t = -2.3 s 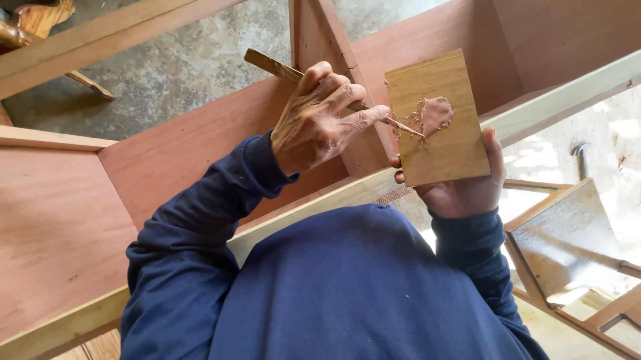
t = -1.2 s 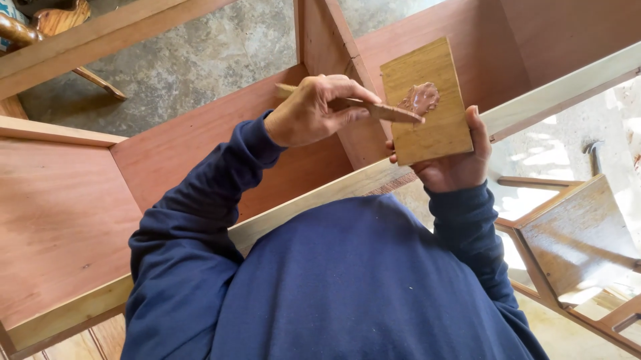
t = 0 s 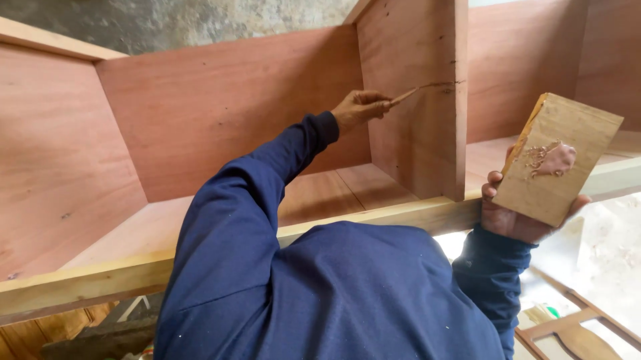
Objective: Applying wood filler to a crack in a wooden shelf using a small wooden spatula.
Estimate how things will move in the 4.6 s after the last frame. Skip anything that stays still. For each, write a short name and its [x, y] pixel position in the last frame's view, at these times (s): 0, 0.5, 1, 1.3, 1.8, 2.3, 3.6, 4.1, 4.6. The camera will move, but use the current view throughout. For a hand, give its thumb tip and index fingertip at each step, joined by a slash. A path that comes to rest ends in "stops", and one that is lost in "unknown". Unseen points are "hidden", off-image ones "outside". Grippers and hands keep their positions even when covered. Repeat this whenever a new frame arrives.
small wooden spatula: [391, 103] [398, 96] [401, 94] [402, 94] [402, 93] [397, 92] [384, 95] [381, 96] [372, 97]
left hand: [386, 104]/[395, 105] [390, 99]/[400, 94] [394, 98]/[404, 91] [395, 97]/[404, 89] [396, 97]/[404, 89] [393, 100]/[399, 89] [392, 99]/[388, 90] [389, 99]/[384, 92] [381, 100]/[377, 94]

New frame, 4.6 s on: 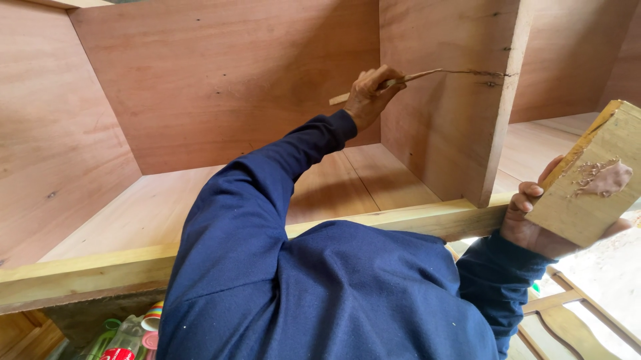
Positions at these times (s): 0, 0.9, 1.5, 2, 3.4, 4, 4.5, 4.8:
small wooden spatula: [396, 83] [414, 86] [429, 79] [429, 79] [423, 76] [430, 78] [424, 80] [414, 80]
left hand: [406, 87]/[401, 81] [415, 93]/[424, 72] [426, 88]/[439, 64] [428, 88]/[440, 64] [422, 86]/[433, 60] [428, 88]/[442, 63] [423, 89]/[436, 63] [413, 90]/[425, 65]

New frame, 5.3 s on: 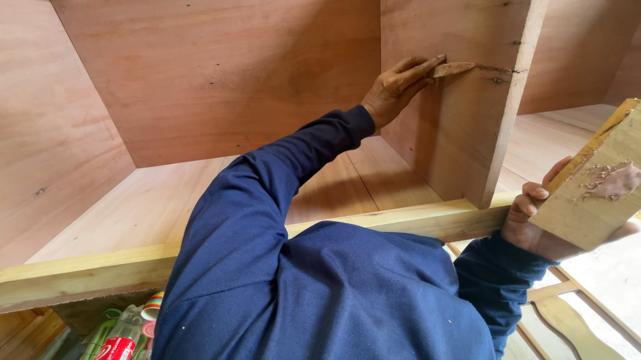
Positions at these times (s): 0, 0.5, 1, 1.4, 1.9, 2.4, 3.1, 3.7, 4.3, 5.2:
small wooden spatula: [433, 72] [432, 70] [427, 73] [422, 74] [420, 81] [425, 78] [431, 79] [430, 72] [396, 68] [540, 199]
small wooden board with pink filler: [603, 176] [606, 175] [604, 176] [607, 176] [608, 177] [607, 179] [609, 180] [611, 180] [614, 181] [577, 224]
left hand: [430, 84]/[445, 55] [429, 83]/[442, 54] [423, 84]/[438, 57] [421, 83]/[434, 55] [412, 88]/[423, 66] [419, 76]/[429, 71] [426, 78]/[424, 79] [424, 69]/[425, 70] [394, 63]/[393, 64] [533, 237]/[575, 237]
right hand: [636, 227]/[594, 165] [637, 228]/[593, 167] [635, 229]/[594, 167] [637, 229]/[598, 166] [637, 231]/[598, 169] [635, 233]/[598, 173] [636, 234]/[599, 175] [640, 234]/[601, 175] [637, 233]/[599, 170] [630, 282]/[563, 219]

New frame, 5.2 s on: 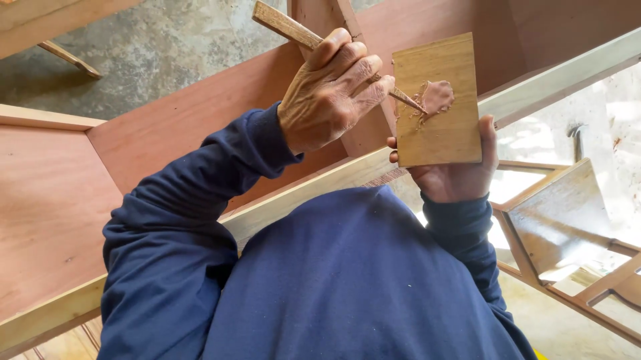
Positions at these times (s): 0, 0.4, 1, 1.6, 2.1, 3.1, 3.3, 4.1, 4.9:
small wooden spatula: [340, 60] [341, 60] [300, 72] [323, 93] [332, 82] stops
small wooden board with pink filler: [437, 100] [427, 98] [456, 81] [470, 77] [487, 83] stops
left hand: [367, 96]/[382, 77] [373, 86]/[372, 82] [301, 67]/[308, 75] [317, 92]/[327, 88] [330, 85]/[336, 75] stops
right hand: [497, 121]/[431, 104] [483, 112]/[423, 99] [500, 97]/[451, 79] [510, 98]/[457, 75] [526, 109]/[468, 86] [523, 109]/[466, 83] [524, 109]/[467, 84] [528, 112]/[473, 87] [527, 110]/[472, 84]

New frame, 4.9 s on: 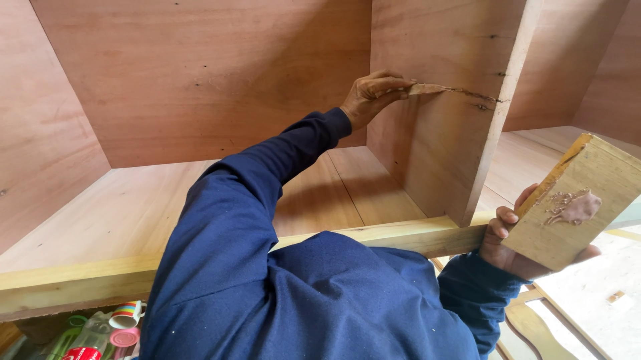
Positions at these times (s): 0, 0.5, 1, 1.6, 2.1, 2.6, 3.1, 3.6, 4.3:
small wooden spatula: [409, 90] [414, 90] [409, 87] [406, 85] [415, 82] [419, 89] [421, 90] [423, 92] [416, 89]
left hand: [403, 96]/[412, 86] [407, 95]/[418, 81] [403, 93]/[414, 79] [401, 91]/[411, 77] [411, 87]/[421, 72] [414, 94]/[425, 78] [414, 97]/[425, 80] [418, 97]/[427, 80] [410, 95]/[418, 78]

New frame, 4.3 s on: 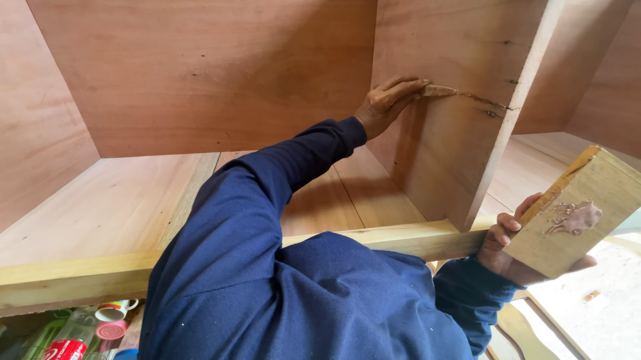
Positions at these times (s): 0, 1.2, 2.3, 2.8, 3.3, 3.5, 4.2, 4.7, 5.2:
small wooden spatula: [422, 92] [420, 99] [416, 100] [386, 82] [407, 103] [417, 108] [465, 135] [533, 186] [538, 164]
small wooden board with pink filler: [576, 212] [578, 212] [576, 213] [579, 215] [578, 212] [576, 213] [570, 211] [562, 214] [562, 214]
left hand: [416, 97]/[425, 81] [416, 107]/[420, 91] [413, 107]/[415, 93] [383, 85]/[393, 74] [406, 114]/[408, 95] [410, 116]/[421, 105] [460, 132]/[471, 137] [546, 215]/[567, 205] [554, 195]/[551, 184]

